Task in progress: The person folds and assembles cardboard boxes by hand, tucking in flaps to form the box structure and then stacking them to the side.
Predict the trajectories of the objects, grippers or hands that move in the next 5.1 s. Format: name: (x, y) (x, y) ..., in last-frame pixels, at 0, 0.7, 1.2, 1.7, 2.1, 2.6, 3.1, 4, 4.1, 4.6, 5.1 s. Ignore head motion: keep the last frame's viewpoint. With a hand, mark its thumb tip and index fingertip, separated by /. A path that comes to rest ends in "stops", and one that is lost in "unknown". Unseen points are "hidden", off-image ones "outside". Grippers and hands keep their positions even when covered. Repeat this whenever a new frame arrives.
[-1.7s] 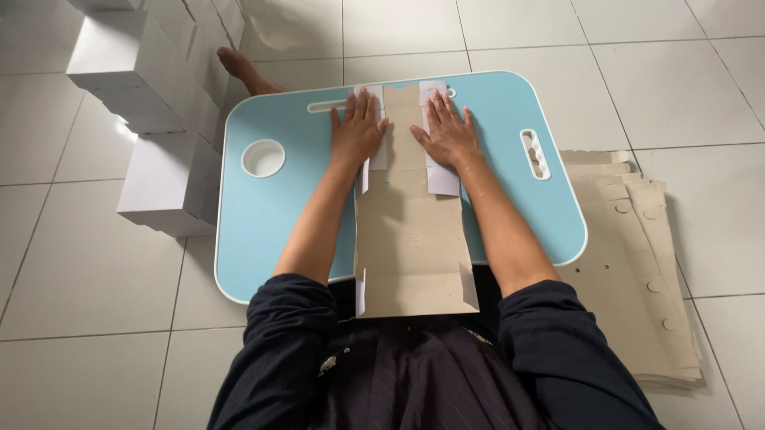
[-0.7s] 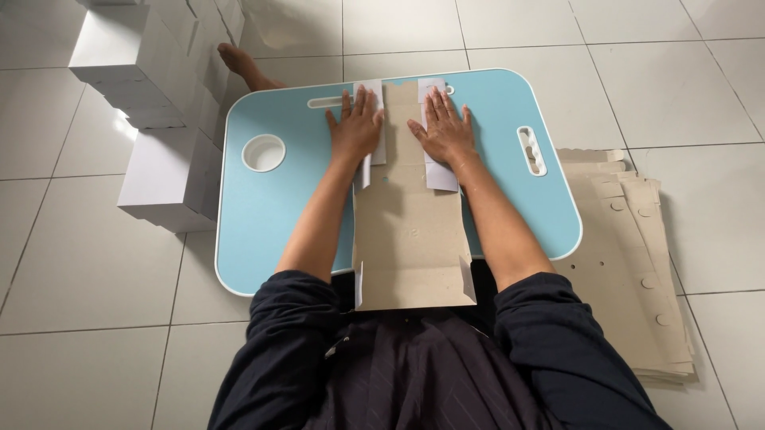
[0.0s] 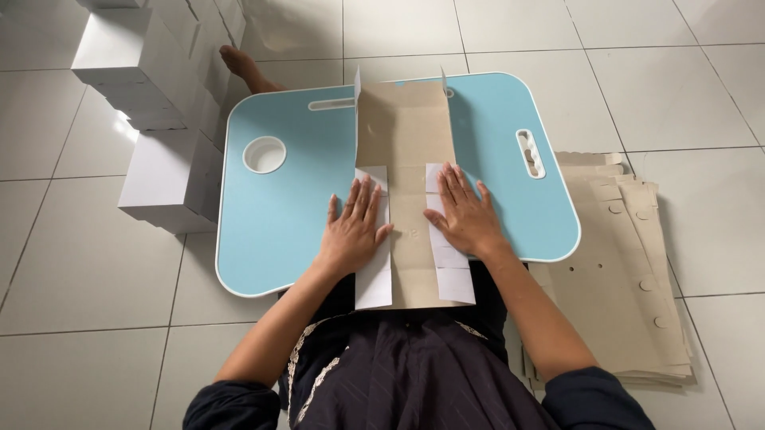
white cardboard box with brown interior: (409, 191) (403, 160) (402, 161) (401, 161) (402, 159) (398, 152) (381, 144) (379, 145) (382, 146) (413, 148) (419, 147)
left hand: (394, 225)/(379, 190) (368, 214)/(359, 180) (400, 264)/(384, 221) (385, 261)/(371, 244) (377, 244)/(373, 234) (345, 203)/(340, 207) (420, 225)/(418, 212) (412, 224)/(419, 212) (419, 227)/(430, 213) (375, 208)/(381, 189) (388, 225)/(381, 196)
right hand: (425, 214)/(439, 176) (453, 215)/(457, 169) (416, 269)/(433, 219) (430, 258)/(442, 238) (437, 238)/(441, 228) (452, 199)/(464, 211) (439, 204)/(434, 203) (425, 202)/(429, 192) (428, 200)/(428, 190) (458, 201)/(463, 190) (404, 236)/(407, 222)

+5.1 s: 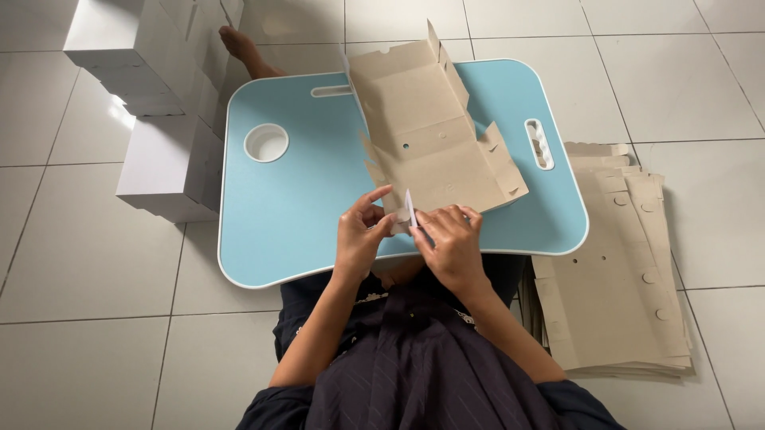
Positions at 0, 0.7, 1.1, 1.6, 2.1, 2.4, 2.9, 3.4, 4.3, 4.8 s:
white cardboard box with brown interior: (427, 136) (427, 135) (407, 134) (409, 127) (414, 125) (418, 124) (414, 119) (413, 119) (414, 123) (403, 117)
left hand: (395, 217)/(388, 186) (399, 206)/(381, 176) (357, 198)/(363, 171) (420, 109)/(411, 102) (446, 104)/(448, 98) (449, 123)/(461, 109) (451, 126)/(462, 111) (455, 128)/(462, 115) (337, 116)/(328, 119) (349, 135)/(338, 120)
right hand: (411, 228)/(414, 213) (409, 226)/(405, 214) (434, 175)/(437, 168) (464, 121)/(471, 148) (478, 117)/(477, 136) (482, 107)/(481, 121) (479, 105)/(478, 124) (471, 111)/(470, 127) (463, 113)/(473, 103) (382, 247)/(353, 237)

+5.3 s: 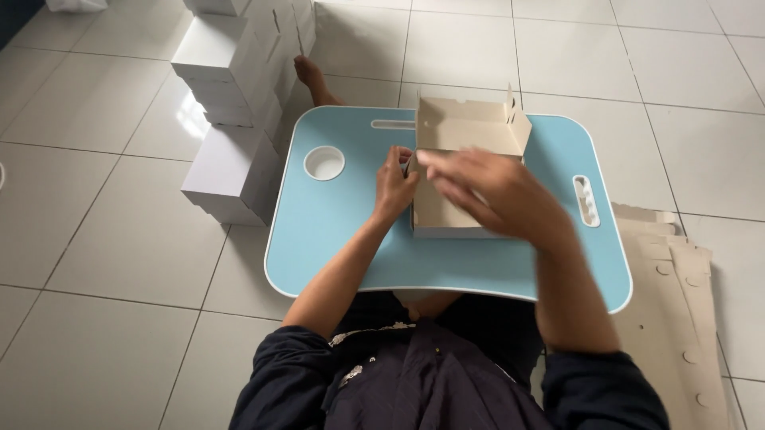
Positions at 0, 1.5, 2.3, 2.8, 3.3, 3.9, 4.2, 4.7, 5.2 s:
white cardboard box with brown interior: (467, 165) (478, 164) (468, 163) (466, 160) (461, 158) (462, 158) (465, 160) (462, 158) (455, 147)
left hand: (411, 172)/(409, 154) (416, 176)/(413, 162) (414, 168)/(405, 153) (415, 164)/(405, 150) (414, 168)/(401, 152) (408, 157)/(403, 151) (415, 157)/(403, 147) (412, 165)/(405, 121) (409, 142)/(413, 124)
right hand: (438, 187)/(423, 170) (444, 127)/(429, 136) (429, 174)/(420, 160) (425, 170)/(419, 160) (421, 174)/(417, 168) (414, 178)/(408, 176) (426, 172)/(418, 168) (526, 128)/(518, 116) (521, 138)/(507, 133)

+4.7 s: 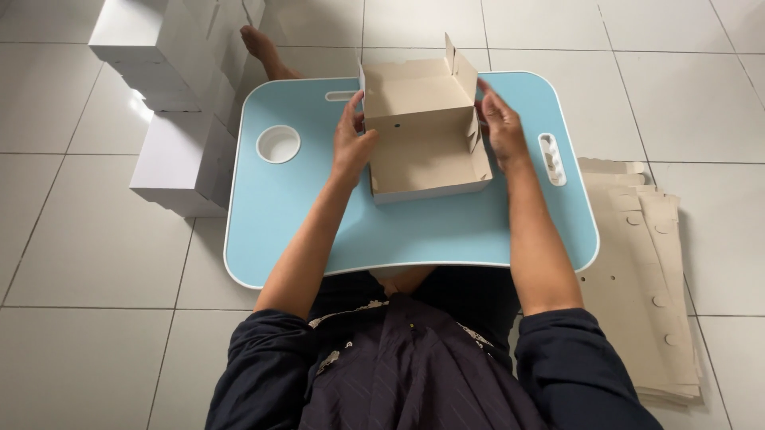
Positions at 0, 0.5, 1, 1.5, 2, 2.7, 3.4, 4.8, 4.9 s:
white cardboard box with brown interior: (423, 128) (414, 116) (417, 115) (422, 126) (416, 116) (404, 114) (388, 116) stops
left hand: (372, 139)/(359, 92) (367, 115)/(369, 95) (367, 122)/(374, 109) (374, 86)/(382, 84) (405, 96)/(412, 91) (447, 65)/(460, 71) (435, 104)/(442, 90) (439, 121)/(442, 125) (434, 119)/(439, 122)
right hand: (484, 89)/(477, 77) (480, 100)/(467, 97) (474, 102)/(492, 82) (455, 115)/(496, 93) (453, 120)/(488, 89) (450, 130)/(477, 93) (468, 108)/(458, 104) (452, 119)/(460, 134) (451, 120)/(456, 133)

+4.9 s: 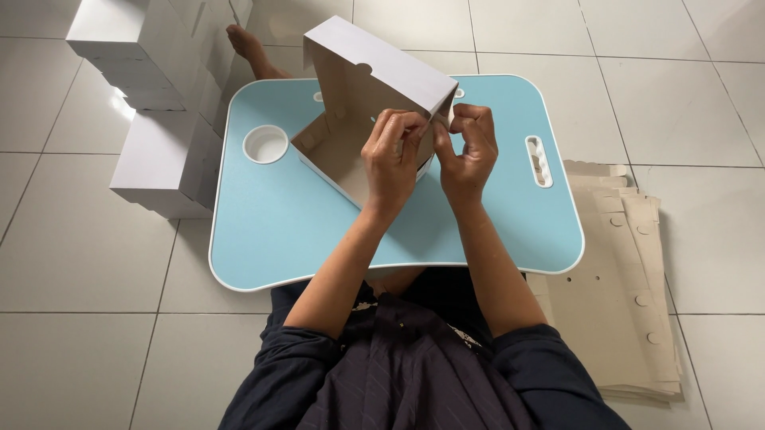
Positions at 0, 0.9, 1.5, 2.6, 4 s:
white cardboard box with brown interior: (374, 117) (412, 120) (433, 125) (429, 128) (423, 123)
left hand: (421, 121)/(426, 124) (352, 104)/(325, 84) (399, 127)/(377, 106) (376, 115)/(373, 115) (372, 105)/(348, 70)
right hand: (438, 122)/(442, 135) (501, 98)/(510, 84) (376, 107)/(384, 85) (389, 125)/(385, 117) (497, 117)/(512, 86)

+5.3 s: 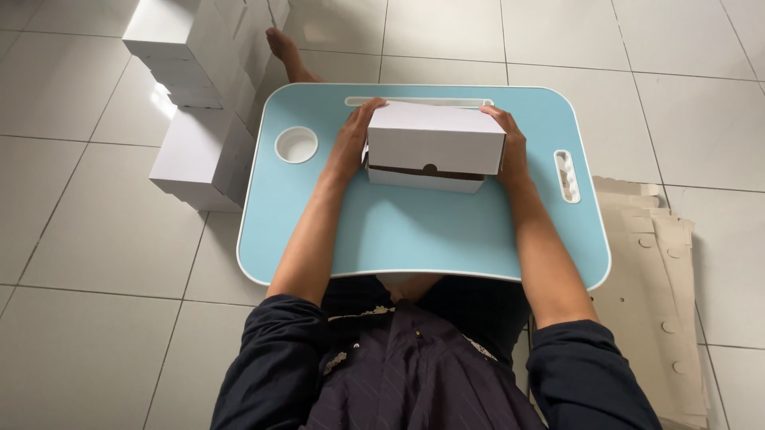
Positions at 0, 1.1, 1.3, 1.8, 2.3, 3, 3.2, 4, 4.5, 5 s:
white cardboard box with brown interior: (433, 143) (429, 142) (429, 140) (428, 140) (428, 136) (422, 125) (421, 123) (182, 149) (183, 140) (183, 140)
left hand: (378, 140)/(384, 101) (379, 134)/(382, 96) (373, 133)/(384, 96) (351, 86)/(348, 60) (414, 130)/(401, 102) (383, 119)/(375, 89) (380, 114)/(368, 97) (154, 175)/(134, 186) (152, 153)/(121, 181) (285, 183)/(264, 156)
right hand: (474, 130)/(480, 108) (464, 136)/(476, 101) (466, 135)/(476, 98) (513, 107)/(536, 76) (455, 140)/(458, 119) (472, 129)/(468, 109) (471, 127)/(465, 107) (452, 121)/(448, 109) (436, 129)/(435, 124) (308, 145)/(299, 135)

